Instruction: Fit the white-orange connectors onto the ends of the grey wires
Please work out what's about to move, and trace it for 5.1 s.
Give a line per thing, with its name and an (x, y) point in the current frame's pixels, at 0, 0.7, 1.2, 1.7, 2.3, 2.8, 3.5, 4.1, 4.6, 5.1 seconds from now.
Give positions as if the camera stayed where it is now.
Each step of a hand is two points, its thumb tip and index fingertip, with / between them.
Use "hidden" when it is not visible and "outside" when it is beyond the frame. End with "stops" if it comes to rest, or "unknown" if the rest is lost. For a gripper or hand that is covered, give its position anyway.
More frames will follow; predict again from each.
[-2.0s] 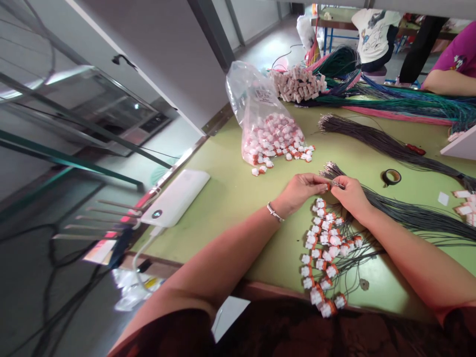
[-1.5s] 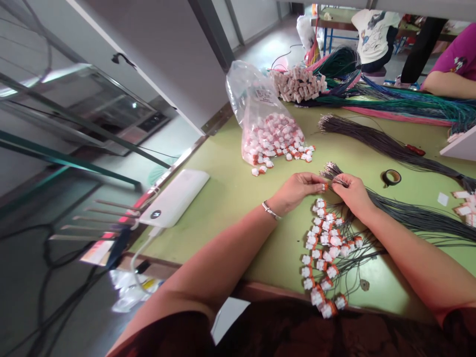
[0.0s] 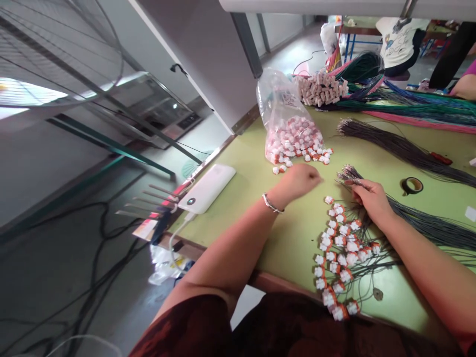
white-orange connector: (283, 169) (332, 185) (339, 187) (344, 189) (343, 191) (344, 200) (344, 206) hidden hidden hidden
white-orange connector: hidden hidden hidden hidden hidden (309, 158) (310, 159) (338, 190) (344, 190) (347, 190)
left hand: (321, 180)/(319, 186) (335, 180)/(332, 183) (339, 186)/(340, 184) (346, 193)/(344, 190) (346, 190)/(342, 189) (349, 203)/(347, 202) (313, 166)/(313, 169) (342, 182)/(341, 190) (345, 192)/(345, 190) (349, 193)/(344, 188)
right hand: (350, 186)/(346, 185) (351, 190)/(351, 192) stops

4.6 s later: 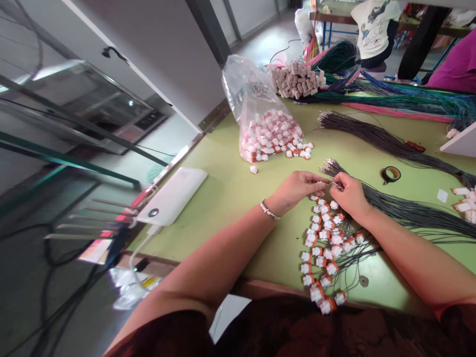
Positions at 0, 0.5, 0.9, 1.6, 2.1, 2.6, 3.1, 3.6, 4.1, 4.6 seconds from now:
white-orange connector: (325, 184) (327, 184) (328, 186) (334, 212) hidden hidden hidden hidden hidden hidden
white-orange connector: (254, 169) (254, 169) (254, 169) (254, 169) (289, 176) (327, 184) (325, 185) (323, 182) (327, 184) (328, 184)
left hand: (327, 186)/(327, 184) (331, 186)/(326, 182) (333, 187)/(324, 184) (330, 218)/(333, 216) (256, 169)/(261, 168) (328, 188)/(329, 185) (328, 187)/(327, 185) (322, 182)/(323, 179) (330, 187)/(326, 186) (331, 185)/(325, 185)
right hand: (332, 188)/(334, 188) (332, 186)/(334, 186) (328, 188)/(330, 187) (334, 177)/(332, 181) (334, 185)/(335, 186) (331, 187)/(333, 187) (330, 185)/(331, 186) (332, 183)/(333, 187) (330, 186)/(330, 188) (331, 187)/(333, 188)

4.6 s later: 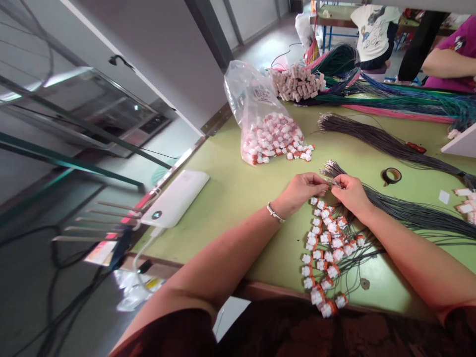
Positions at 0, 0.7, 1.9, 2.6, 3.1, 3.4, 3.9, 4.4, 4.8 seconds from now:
white-orange connector: (328, 185) (325, 186) (327, 193) (320, 197) hidden hidden hidden hidden hidden
white-orange connector: hidden hidden (289, 156) (289, 155) (321, 181) (321, 182) (326, 184) stops
left hand: (331, 187)/(325, 187) (330, 184)/(325, 184) (330, 195)/(327, 195) (294, 160)/(294, 157) (321, 181)/(321, 176) (322, 183)/(321, 178) (327, 185)/(324, 182) stops

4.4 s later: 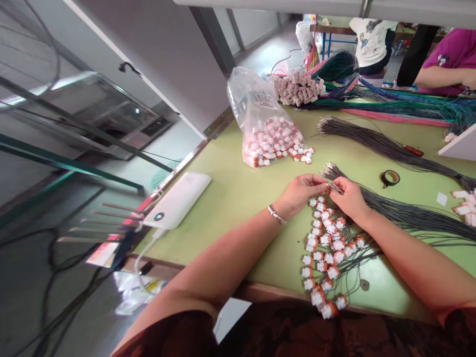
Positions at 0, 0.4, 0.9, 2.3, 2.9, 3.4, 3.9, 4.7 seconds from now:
white-orange connector: (328, 186) (328, 188) (319, 197) hidden hidden hidden hidden hidden
white-orange connector: hidden hidden hidden (322, 184) (325, 188) (327, 190) (327, 190) (322, 198)
left hand: (329, 187)/(326, 184) (329, 188)/(326, 185) (318, 187)/(319, 187) (323, 183)/(324, 182) (327, 187)/(324, 186) (330, 189)/(328, 188) (328, 188)/(326, 188) (303, 171)/(302, 164)

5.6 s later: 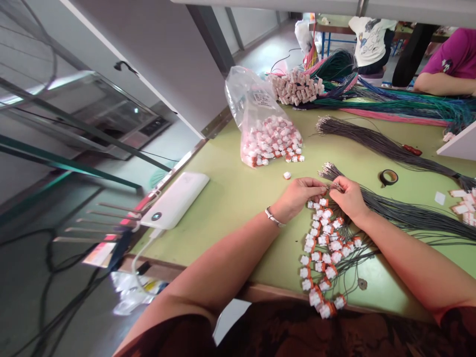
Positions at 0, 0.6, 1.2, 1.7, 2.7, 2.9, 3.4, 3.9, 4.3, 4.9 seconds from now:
white-orange connector: (326, 187) (321, 186) (325, 187) (327, 190) (320, 197) (320, 197) (320, 197) hidden hidden hidden
white-orange connector: (287, 176) (287, 176) (287, 176) (287, 176) (288, 175) (311, 179) (320, 186) (324, 187) (325, 188) (328, 188)
left hand: (327, 190)/(327, 190) (322, 185)/(323, 184) (327, 188)/(322, 187) (330, 191)/(325, 190) (291, 176)/(295, 176) (314, 179)/(313, 175) (321, 188)/(321, 184) (327, 190)/(326, 187) stops

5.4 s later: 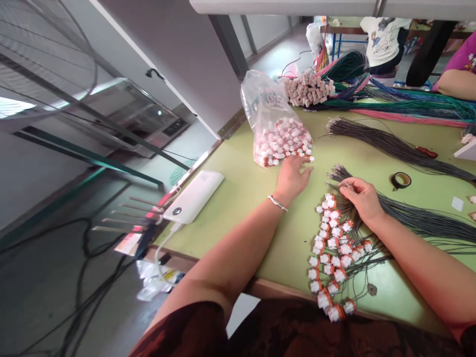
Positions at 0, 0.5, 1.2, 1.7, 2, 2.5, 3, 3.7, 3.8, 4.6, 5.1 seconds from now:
white-orange connector: hidden (299, 162) (330, 185) (331, 186) (332, 187) (335, 190) (336, 188) (333, 189) (332, 186) (332, 186) hidden
white-orange connector: hidden (314, 159) (314, 159) (314, 159) (314, 159) (314, 159) (314, 159) (314, 159) (314, 159) (332, 177) (333, 184)
left hand: (312, 169)/(312, 163) (301, 167)/(303, 161) (330, 180)/(334, 181) (332, 183)/(335, 182) (333, 185)/(332, 185) (339, 189)/(335, 190) (337, 187)/(333, 187) (334, 191)/(332, 191) (322, 175)/(323, 171) (333, 178)/(335, 176) (337, 182)/(335, 188)
right hand: (340, 189)/(339, 189) (343, 191)/(341, 190) (341, 190)/(342, 194) (342, 192)/(344, 197) (344, 193)/(345, 197) (343, 194)/(344, 198) (343, 192)/(344, 193) (344, 184)/(344, 188) (343, 184)/(342, 188) (342, 190)/(344, 194) (345, 192)/(346, 196)

